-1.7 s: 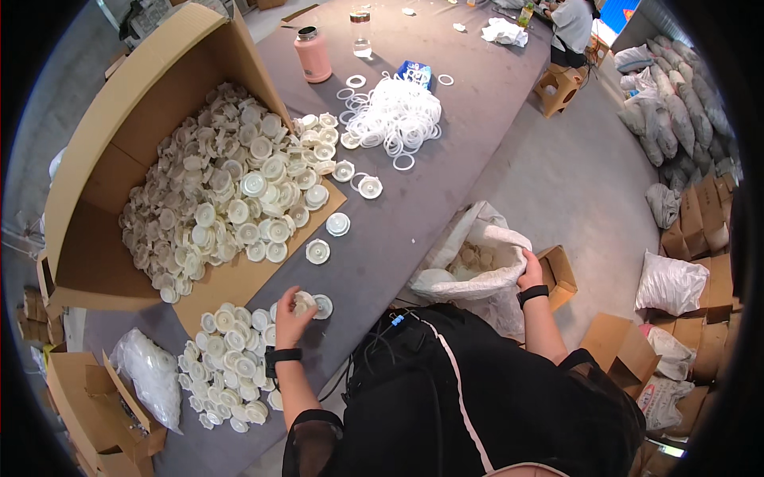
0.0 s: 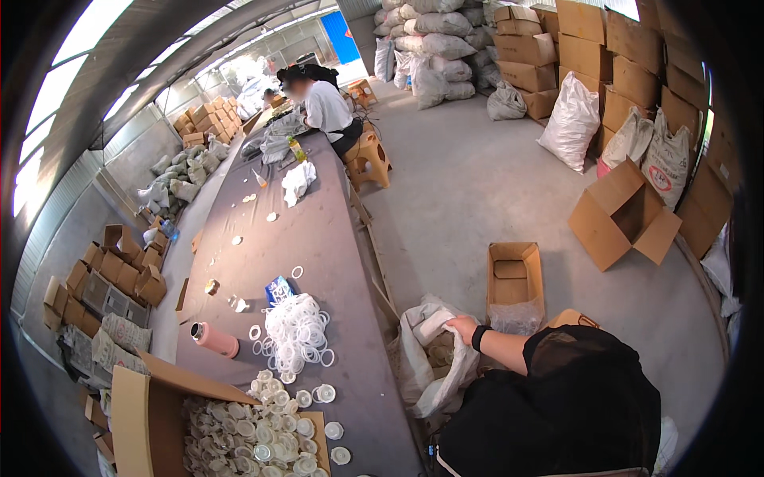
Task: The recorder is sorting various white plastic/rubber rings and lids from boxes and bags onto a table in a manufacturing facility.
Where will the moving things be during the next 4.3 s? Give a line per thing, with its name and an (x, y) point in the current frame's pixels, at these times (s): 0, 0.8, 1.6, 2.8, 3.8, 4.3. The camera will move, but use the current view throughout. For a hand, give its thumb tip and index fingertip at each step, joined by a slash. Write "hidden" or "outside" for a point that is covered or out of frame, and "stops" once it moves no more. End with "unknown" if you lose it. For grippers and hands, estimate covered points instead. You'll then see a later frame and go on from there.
white woven sack: (432, 358) (436, 348) (434, 347) (435, 358) (426, 351) (436, 334)
handful of white plastic lids: hidden hidden hidden outside (400, 422) (421, 362)
left hand: outside (360, 450)/(338, 452) (389, 425)/(367, 427) outside outside (432, 370)/(413, 356)
right hand: (444, 323)/(442, 322) (451, 321)/(448, 321) (452, 305)/(446, 310) (442, 315)/(438, 319) (436, 324)/(435, 325) (441, 322)/(440, 322)

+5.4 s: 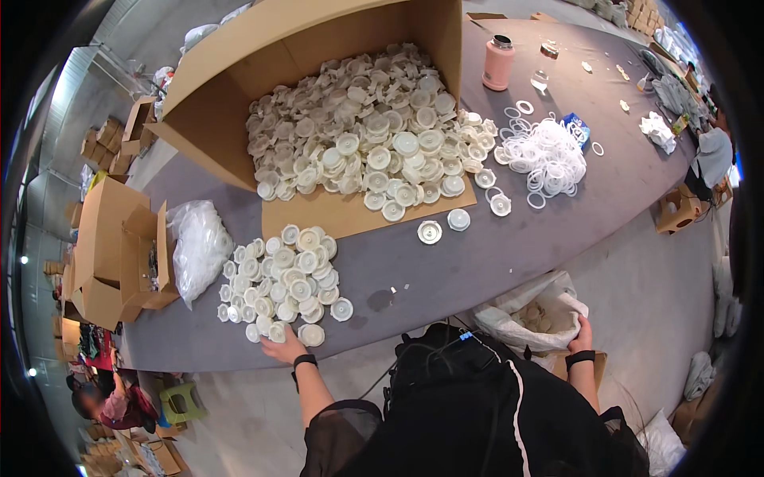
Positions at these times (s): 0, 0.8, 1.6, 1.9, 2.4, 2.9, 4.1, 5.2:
handful of white plastic lids: (278, 332) (296, 336) (315, 320) (314, 311) (351, 299) (485, 291) hidden hidden
left hand: (288, 329)/(262, 336) (308, 334)/(288, 334) (331, 323)/(312, 319) (328, 317)/(313, 313) (352, 309)/(346, 288) (478, 304)/(486, 290) (352, 300)/(330, 298) unknown
right hand: (578, 314)/(570, 309) (577, 311)/(569, 306) (575, 310)/(568, 305) (577, 312)/(569, 307) (574, 316)/(568, 311) (570, 332)/(568, 327) (576, 327)/(571, 323) (559, 314)/(556, 312)

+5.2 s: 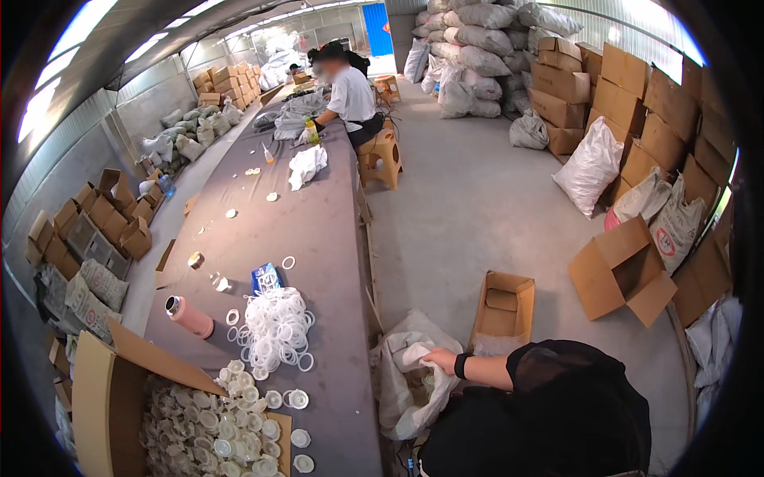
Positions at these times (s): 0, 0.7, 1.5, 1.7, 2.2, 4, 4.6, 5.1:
right hand: (422, 358)/(420, 358) (423, 356)/(421, 355) (424, 355)/(423, 354) (424, 355)/(422, 353) (428, 354)/(424, 353) (449, 337)/(443, 339) stops

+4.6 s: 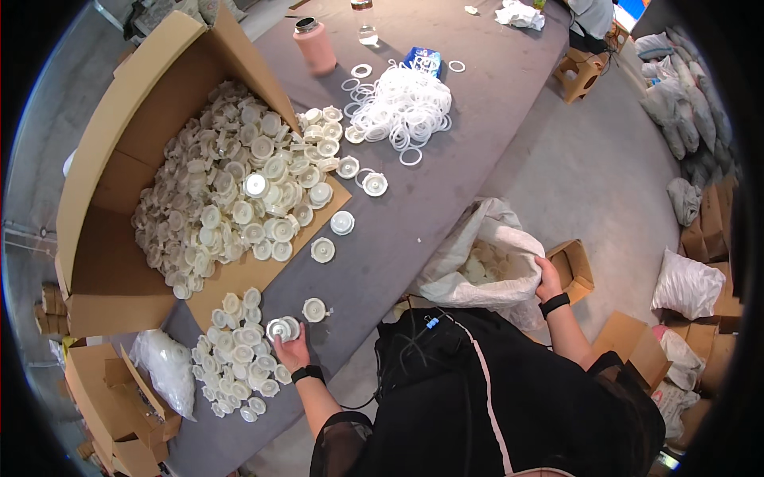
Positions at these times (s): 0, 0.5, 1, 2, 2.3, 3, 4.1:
handful of white plastic lids: (282, 329) (311, 311) (283, 333) (278, 382) (297, 362) (302, 349) (337, 325)
left hand: (276, 335)/(272, 325) (326, 314)/(300, 304) (290, 329)/(268, 324) (285, 383)/(268, 381) (307, 361)/(287, 349) (304, 343)/(292, 346) (341, 317)/(318, 303)

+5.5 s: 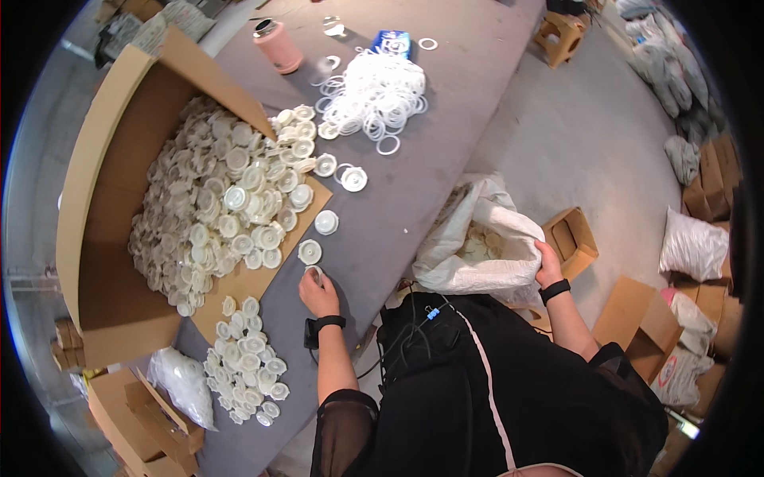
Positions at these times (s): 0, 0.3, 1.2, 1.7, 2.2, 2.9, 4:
white plastic lid: (314, 275) (292, 308) (219, 304) (234, 308) (265, 293) (521, 249) hidden
left hand: (324, 277)/(313, 271) (286, 299)/(285, 294) (240, 306)/(234, 303) (261, 308)/(252, 305) (277, 299)/(273, 294) (476, 260)/(472, 246) (317, 134)/(298, 124)
right hand: (535, 241)/(530, 238) (527, 233)/(522, 230) (522, 242)/(515, 238) (520, 243)/(512, 240) (519, 245)/(513, 241) (525, 255)/(521, 249) (513, 245)/(513, 244)

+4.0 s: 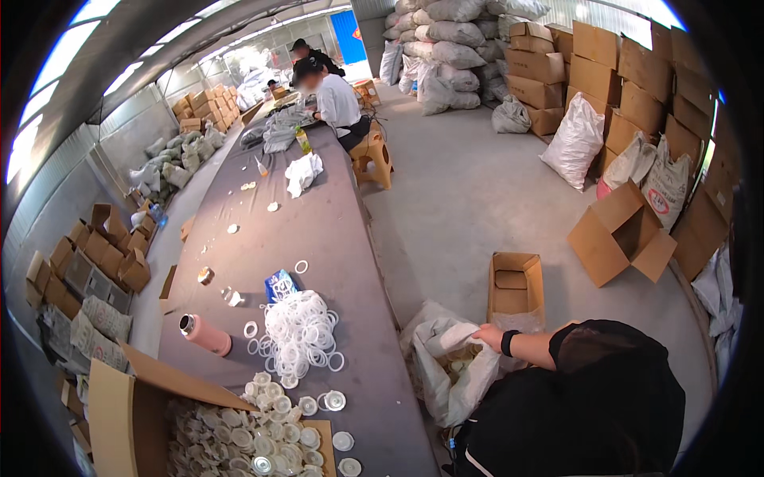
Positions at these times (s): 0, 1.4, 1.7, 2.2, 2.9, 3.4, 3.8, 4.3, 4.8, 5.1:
white woven sack: (450, 363) (448, 360) (448, 359) (451, 359) (451, 347) (452, 358) (451, 359) (453, 362) stops
left hand: (282, 389)/(263, 391) (282, 397)/(279, 383) (290, 400)/(290, 384) (308, 409)/(312, 389) (454, 355)/(442, 351) outside outside outside outside outside
right hand: (471, 335)/(471, 334) (467, 334)/(467, 334) (466, 336)/(465, 335) (469, 333)/(467, 332) (476, 326)/(471, 328) (480, 308)/(473, 313) (471, 311)/(466, 316) (471, 315)/(465, 321) stops

